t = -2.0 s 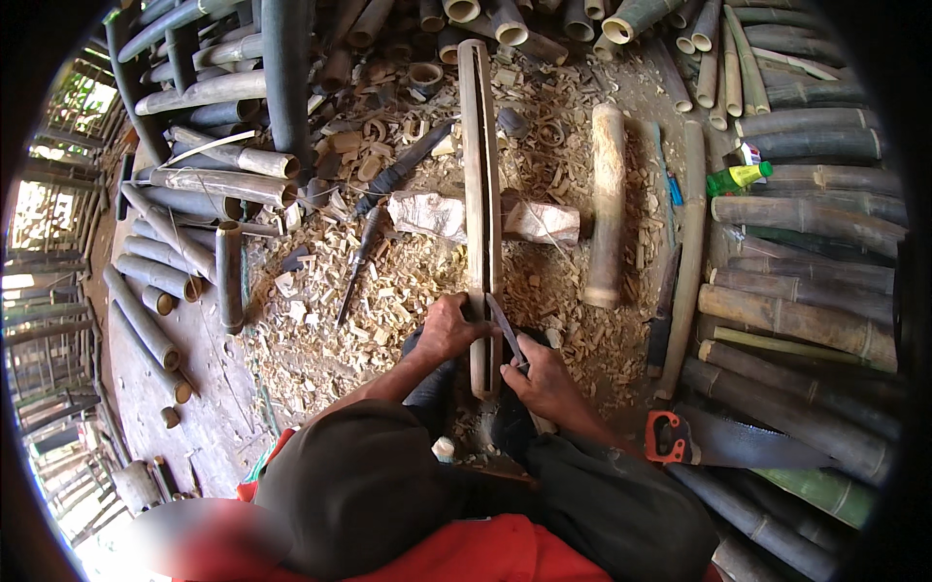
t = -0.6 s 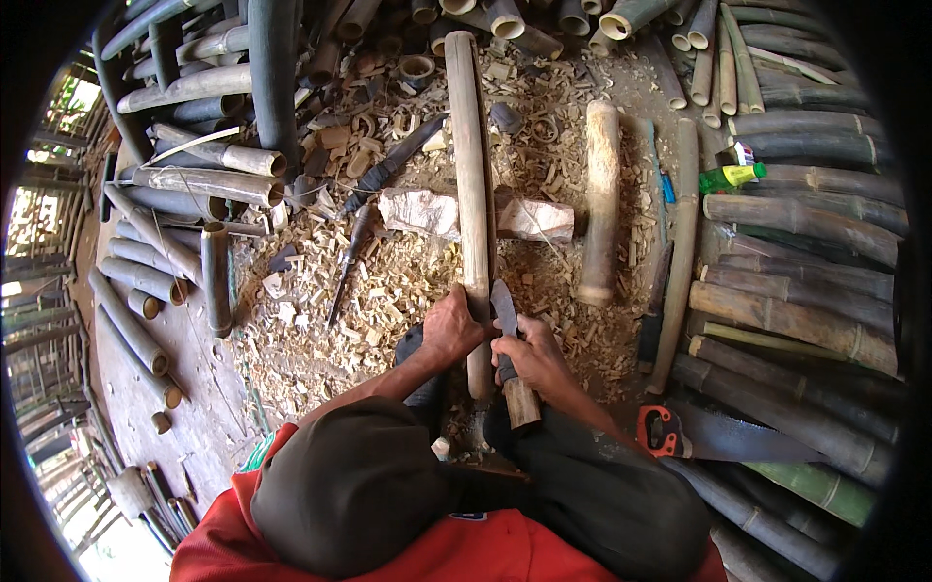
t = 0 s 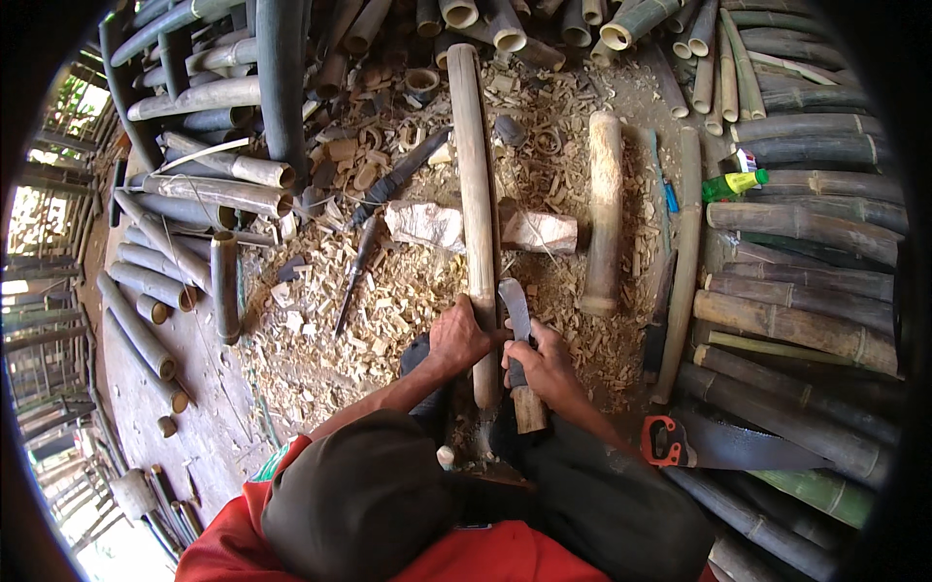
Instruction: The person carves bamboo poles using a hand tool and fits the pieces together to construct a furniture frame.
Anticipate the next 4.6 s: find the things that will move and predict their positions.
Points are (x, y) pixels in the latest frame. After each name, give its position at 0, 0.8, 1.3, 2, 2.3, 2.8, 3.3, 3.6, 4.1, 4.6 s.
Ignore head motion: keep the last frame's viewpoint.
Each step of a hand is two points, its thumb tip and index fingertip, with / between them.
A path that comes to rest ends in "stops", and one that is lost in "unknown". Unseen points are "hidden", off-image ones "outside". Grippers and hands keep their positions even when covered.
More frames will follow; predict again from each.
curved knife with wooden handle: (520, 356) (519, 259) (516, 90) (523, 117) (515, 102) (528, 327) (516, 325) (513, 248) (514, 195) (519, 356)
left hand: (508, 334)/(466, 313) (505, 336)/(466, 313) (505, 342)/(466, 319) (501, 355)/(463, 323) (499, 359)/(468, 326) (494, 325)/(477, 309) stops
right hand: (511, 343)/(507, 338) (509, 243)/(507, 236) (501, 73)/(501, 81) (509, 98)/(506, 104) (501, 84)/(499, 90) (513, 331)/(515, 323) (503, 327)/(512, 322) (498, 249)/(506, 249) (492, 181)/(501, 169) (509, 369)/(517, 358)

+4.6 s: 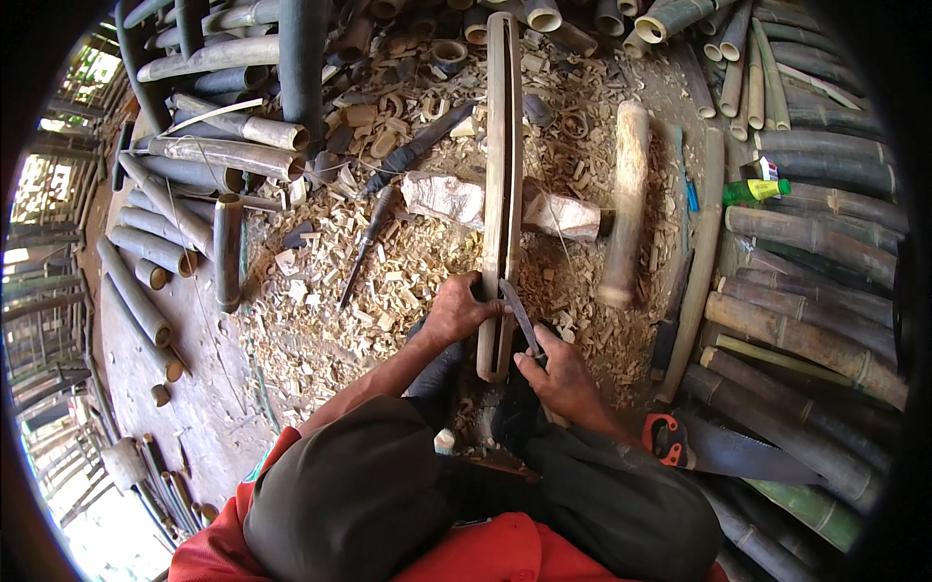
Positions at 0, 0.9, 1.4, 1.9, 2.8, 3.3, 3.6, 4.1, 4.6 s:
slotted pale bamboo pole: (502, 195) (501, 197) (505, 203) (549, 88) (767, 162) (775, 191) (753, 175) (759, 200) (698, 94)
curved knife with wooden handle: (532, 342) (537, 346) (608, 306) (705, 351) hidden hidden hidden (866, 396) (707, 328)
left hand: (509, 309)/(487, 294) (517, 315)/(477, 295) (507, 276)/(498, 263) (547, 264)/(523, 151) unknown
right hand: (521, 355)/(529, 344) (526, 322)/(522, 322) (603, 292)/(595, 280) (712, 347)/(702, 325) unknown

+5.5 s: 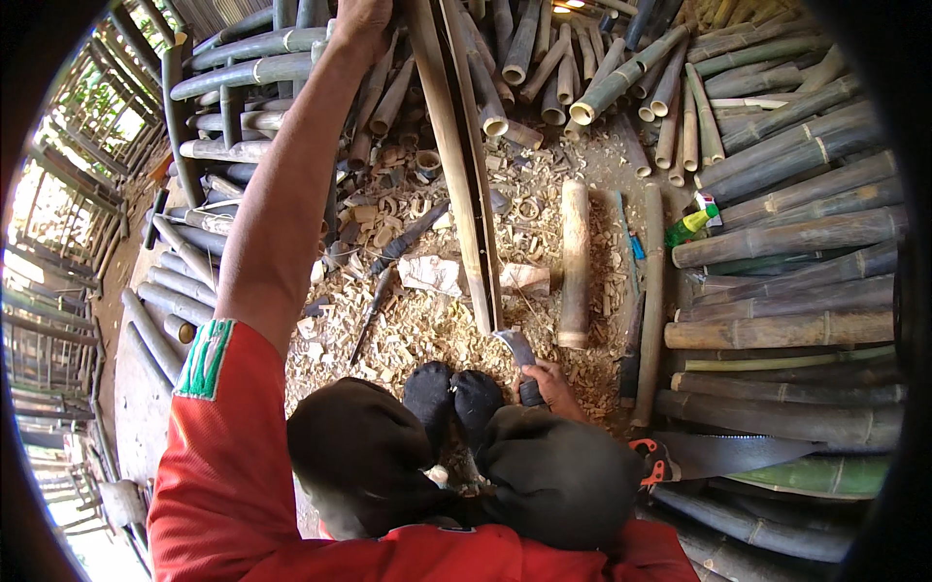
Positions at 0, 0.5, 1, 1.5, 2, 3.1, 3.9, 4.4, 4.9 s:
slotted pale bamboo pole: (463, 160) (502, 158) (512, 166) (502, 163) (465, 156) (488, 172) (647, 160) (638, 332) (623, 273)
curved knife with wooden handle: (526, 371) (635, 150) (640, 98) (567, 204) (510, 320) hidden hidden hidden hidden
left hand: outside outside outside outside outside outside (412, 48)/(381, 28) (357, 268)/(366, 240) (369, 383)/(373, 340)
right hand: (527, 369)/(520, 371) (647, 198)/(639, 108) (664, 148)/(640, 40) (596, 221)/(571, 162) (523, 331)/(510, 295) (534, 450)/(553, 424) (603, 374)/(643, 352) (601, 424)/(627, 414) (575, 390)/(591, 381)

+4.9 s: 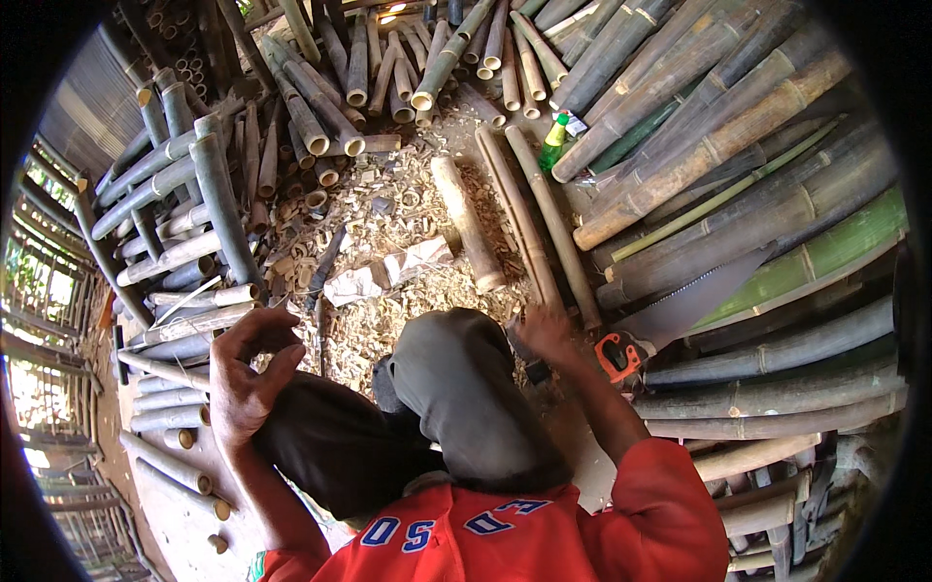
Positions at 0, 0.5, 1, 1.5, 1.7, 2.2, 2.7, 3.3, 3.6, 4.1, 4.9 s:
long dark machete: (325, 265) (325, 265) (325, 265) (325, 265) (325, 265) (333, 266) (421, 164) (485, 191) stops
long dark chisel: (322, 327) (322, 327) (322, 327) (322, 327) (322, 327) (322, 327) (325, 304) (377, 225) (446, 284) (508, 249) hidden
notched pale wooden block: (389, 271) (389, 271) (389, 271) (389, 271) (389, 271) (389, 271) (389, 271) (389, 271) (389, 271) (395, 261) (373, 259)
left hand: (304, 348)/(298, 318) (339, 339)/(329, 311) (329, 320)/(320, 290) (391, 502)/(391, 509) (411, 528)/(413, 534) (394, 496)/(390, 496) (338, 321)/(316, 312) (390, 252)/(392, 241) (461, 323)/(465, 281) (355, 290)/(362, 256) (319, 372)/(309, 365)
right hand: (527, 326)/(539, 312) (589, 396)/(593, 375) (596, 375)/(604, 357) (557, 364)/(563, 356) (444, 298)/(443, 291) (317, 299)/(316, 298) (428, 143)/(437, 123) (476, 205)/(475, 215) (506, 209)/(511, 191) (508, 251)/(516, 233) (439, 94)/(441, 85)

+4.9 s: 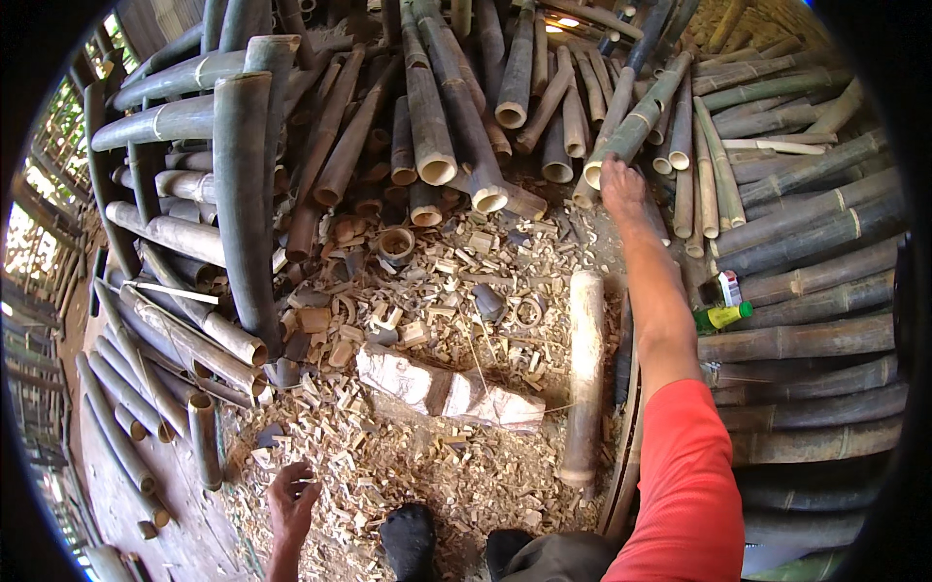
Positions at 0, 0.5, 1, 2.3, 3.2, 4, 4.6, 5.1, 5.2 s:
notched pale wooden block: (450, 390) (450, 390) (450, 390) (452, 380) (432, 409) (432, 444) stops
long green bamboo pole with holes: (638, 122) (626, 194) (469, 356) (372, 438) (326, 501) stops
brown bamboo frame piece with two crosspieces: (141, 361) (141, 361) (141, 361) (141, 361) (141, 363) (78, 328) (44, 321) hidden hidden
left hand: (318, 485)/(307, 465) (389, 447)/(397, 424) (288, 521)/(313, 507) (310, 527)/(291, 485) (208, 429)/(194, 425) (144, 429)/(148, 415) unknown
right hand: (610, 170)/(616, 158) (566, 291)/(561, 267) (508, 324)/(524, 287) (508, 429)/(532, 387) (503, 417)/(505, 415) (559, 518)/(554, 505) outside/(575, 568) (606, 561)/(609, 542) (658, 566)/(675, 536)

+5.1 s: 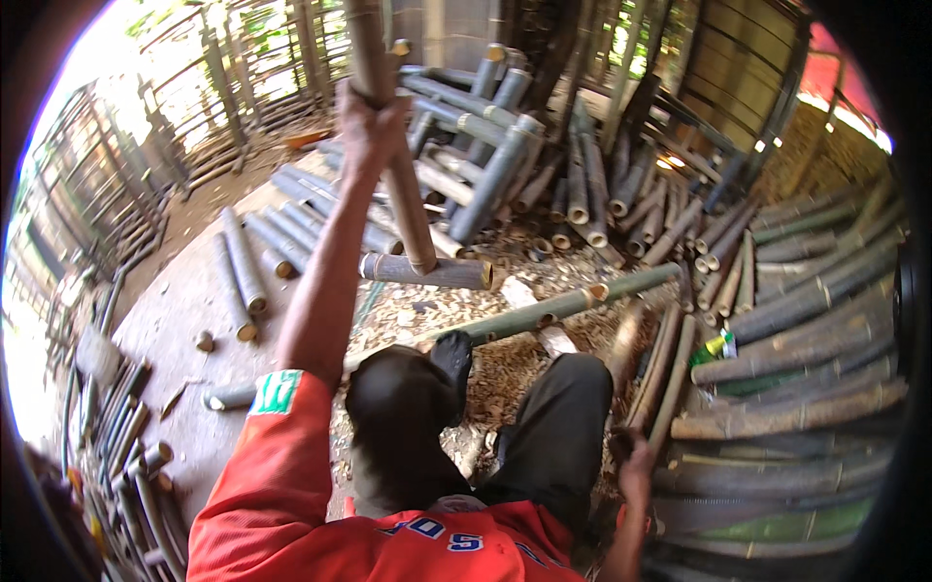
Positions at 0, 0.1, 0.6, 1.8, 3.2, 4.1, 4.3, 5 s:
brown bamboo frame piece with two crosspieces: (379, 102) (389, 99) (438, 268) (460, 313) (466, 299) (444, 312) (425, 320) (438, 315)
thick wooden club mallet: (623, 349) (623, 349) (623, 349) (623, 349) (623, 349) (623, 349) (640, 331) (251, 298)
left hand: (404, 94)/(372, 81) (425, 117)/(387, 92) (413, 281)/(416, 266) (380, 276)/(373, 244) (271, 309)/(248, 317) (256, 271)/(255, 269) (265, 317)/(260, 308) (290, 323)/(279, 312)
right hand: (618, 442)/(622, 427) (657, 404)/(667, 381) (694, 210)/(712, 191) (634, 239)/(649, 238) (621, 232)/(636, 234) (617, 382)/(618, 383) (649, 358)/(642, 361) (295, 328)/(292, 297)

